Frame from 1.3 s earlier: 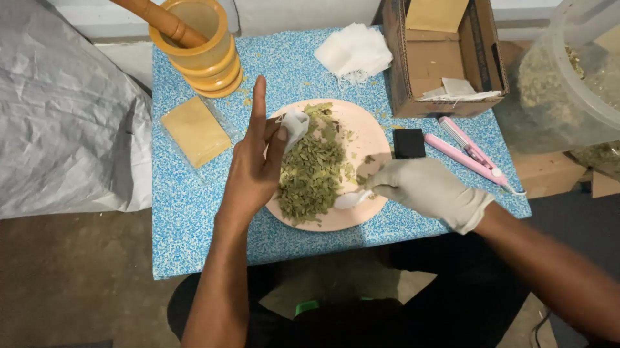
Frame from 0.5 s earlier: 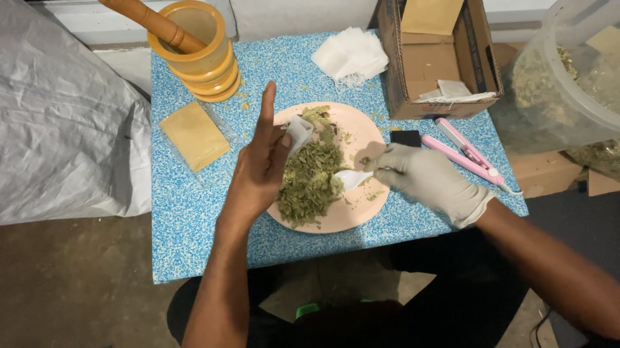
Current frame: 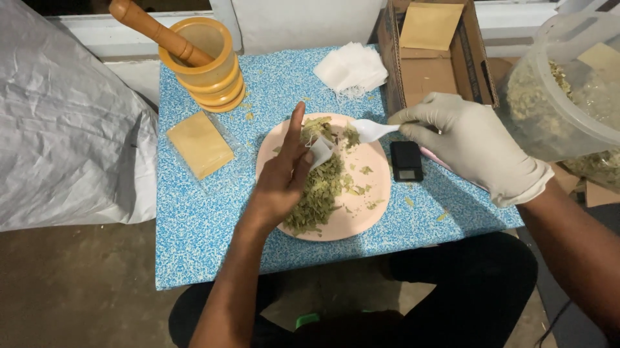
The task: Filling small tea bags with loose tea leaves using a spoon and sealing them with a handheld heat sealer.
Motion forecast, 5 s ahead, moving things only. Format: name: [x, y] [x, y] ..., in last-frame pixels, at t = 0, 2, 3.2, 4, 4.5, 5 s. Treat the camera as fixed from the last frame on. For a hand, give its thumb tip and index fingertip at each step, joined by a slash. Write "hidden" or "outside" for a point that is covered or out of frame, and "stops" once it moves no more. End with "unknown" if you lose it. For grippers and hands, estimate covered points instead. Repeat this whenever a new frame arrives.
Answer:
white drawstring tea bag: [321, 152] [307, 142] [335, 143] [319, 140] [335, 139] [319, 133]
white plastic spoon: [380, 129] [347, 206] [353, 201] stops
left hand: [312, 153]/[301, 105] [291, 143]/[265, 104] [327, 147]/[327, 140] [321, 148]/[315, 143] [330, 152]/[320, 124] [318, 144]/[313, 140]
right hand: [405, 132]/[393, 121] [353, 201]/[357, 198] [350, 138]/[350, 129] [335, 143]/[338, 126] [337, 142]/[333, 138] [335, 145]/[334, 134]

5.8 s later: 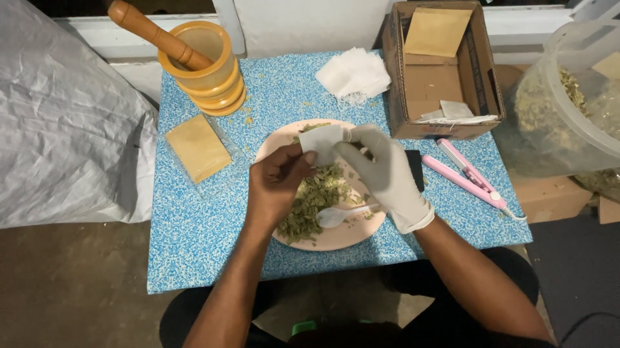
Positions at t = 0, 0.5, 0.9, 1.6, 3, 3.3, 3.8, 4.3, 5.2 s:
white drawstring tea bag: [322, 143] [309, 142] [315, 141] [323, 146] [312, 144] [287, 137] [288, 136] [289, 137] [293, 140]
left hand: [315, 156]/[313, 153] [313, 155]/[308, 147] [318, 159]/[314, 139] [323, 166]/[312, 134] [295, 146]/[298, 147] [269, 141]/[273, 137] [269, 142]/[271, 138] [271, 143]/[272, 137] [273, 142]/[277, 136]
right hand: [337, 149]/[340, 144] [331, 150]/[344, 129] [331, 151]/[331, 138] [334, 153]/[322, 148] [381, 153]/[375, 141] [450, 180]/[429, 173] [447, 198]/[425, 186] [401, 200]/[420, 161] [431, 184]/[446, 130]

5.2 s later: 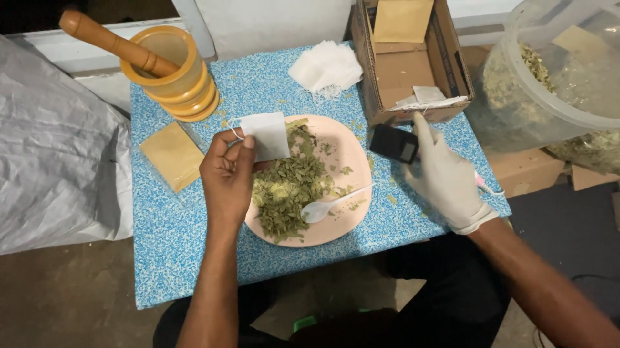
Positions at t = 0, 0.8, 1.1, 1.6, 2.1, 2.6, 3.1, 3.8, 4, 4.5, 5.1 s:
white drawstring tea bag: [265, 136] [261, 137] [263, 138] [263, 138] [265, 137] [265, 137] [267, 138] [267, 138] [267, 138] [279, 141] [317, 151]
small black digital scale: [394, 144] [401, 112] [401, 116] [389, 152] stops
left hand: [246, 141]/[249, 134] [247, 142]/[246, 138] [245, 143]/[245, 138] [244, 142]/[247, 135] [246, 141]/[249, 134] [248, 142]/[250, 133] [249, 142]/[250, 134] [249, 142]/[251, 133] [248, 142]/[250, 133] [260, 144]/[263, 137] [296, 156]/[298, 157]
right hand: [408, 167]/[416, 112] [401, 145]/[416, 106] [400, 143]/[415, 109] [390, 173]/[415, 116] [376, 183]/[397, 132] [396, 179]/[388, 168] [408, 165]/[400, 154] [409, 172]/[395, 166] [409, 173]/[396, 167] [415, 145]/[404, 136] [332, 167]/[324, 147]

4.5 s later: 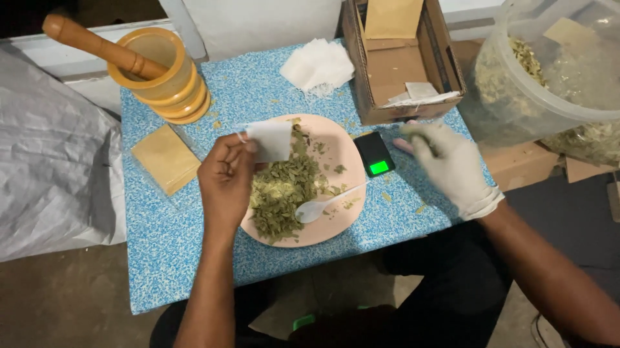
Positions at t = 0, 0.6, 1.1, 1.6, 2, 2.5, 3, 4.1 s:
white drawstring tea bag: [269, 141] [308, 150] [243, 129] [247, 130] [249, 132] [253, 133] [255, 133] [306, 146]
pink handheld heat sealer: [406, 144] [406, 144] [406, 144] [406, 144] [406, 144] [436, 147] [444, 152] hidden
left hand: [250, 145]/[253, 137] [287, 156]/[289, 156] [231, 141]/[231, 137] [232, 141]/[228, 135] [235, 143]/[231, 138] [237, 143]/[232, 140] [238, 143]/[235, 140] [294, 159]/[291, 153]
right hand: [408, 142]/[396, 132] [323, 166]/[315, 146] [380, 161]/[378, 150] [360, 209]/[352, 199] [365, 190]/[356, 178] [423, 162]/[438, 137] [418, 167]/[431, 124] [398, 136]/[389, 112]

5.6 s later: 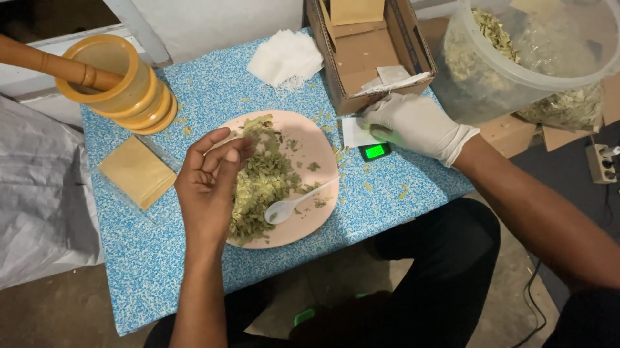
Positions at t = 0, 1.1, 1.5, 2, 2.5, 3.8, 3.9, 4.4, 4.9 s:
white drawstring tea bag: [361, 130] [363, 128] [363, 128] [357, 130] [351, 133] [191, 141] [200, 144] [221, 154] [234, 166]
white plastic spoon: [295, 201] [295, 201] [295, 201] [295, 201] [295, 201] [288, 203] [289, 202] [300, 183] [307, 170]
left hand: [233, 152]/[226, 130] [212, 148]/[215, 132] [212, 149]/[218, 130] [211, 150]/[218, 132] [210, 151]/[218, 133] [207, 150]/[199, 145] [213, 156]/[202, 153] [228, 172]/[208, 134] [254, 182]/[231, 156]
right hand: [374, 130]/[374, 126] [387, 68]/[373, 68] [371, 99]/[364, 93] [360, 153]/[358, 123] [359, 147]/[360, 131] [307, 193]/[308, 181] [310, 196]/[311, 184] [318, 174]/[318, 173] [323, 157]/[328, 163]

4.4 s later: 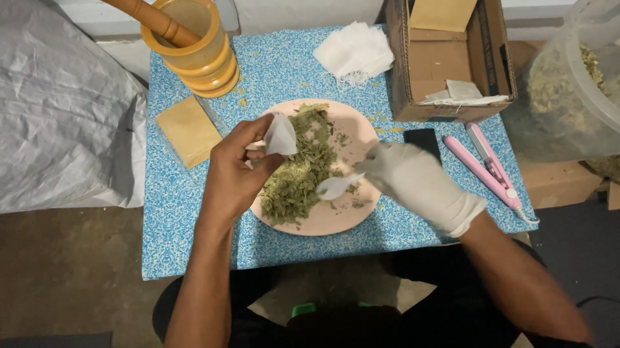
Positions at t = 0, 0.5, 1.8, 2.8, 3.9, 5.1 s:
white drawstring tea bag: [280, 135] [290, 150] [312, 155] [300, 147] [278, 139] [304, 151]
white plastic spoon: [346, 182] [358, 171] [378, 120] [350, 115] [345, 169] [330, 131]
left hand: [281, 154]/[272, 112] [305, 171]/[290, 139] [319, 176]/[308, 143] [312, 163]/[300, 140] [293, 150]/[274, 127] [313, 166]/[301, 137]
right hand: [364, 176]/[364, 176] [375, 161]/[377, 168] [417, 115]/[399, 104] [386, 110]/[378, 100] [370, 165]/[371, 172] [375, 104]/[398, 132]

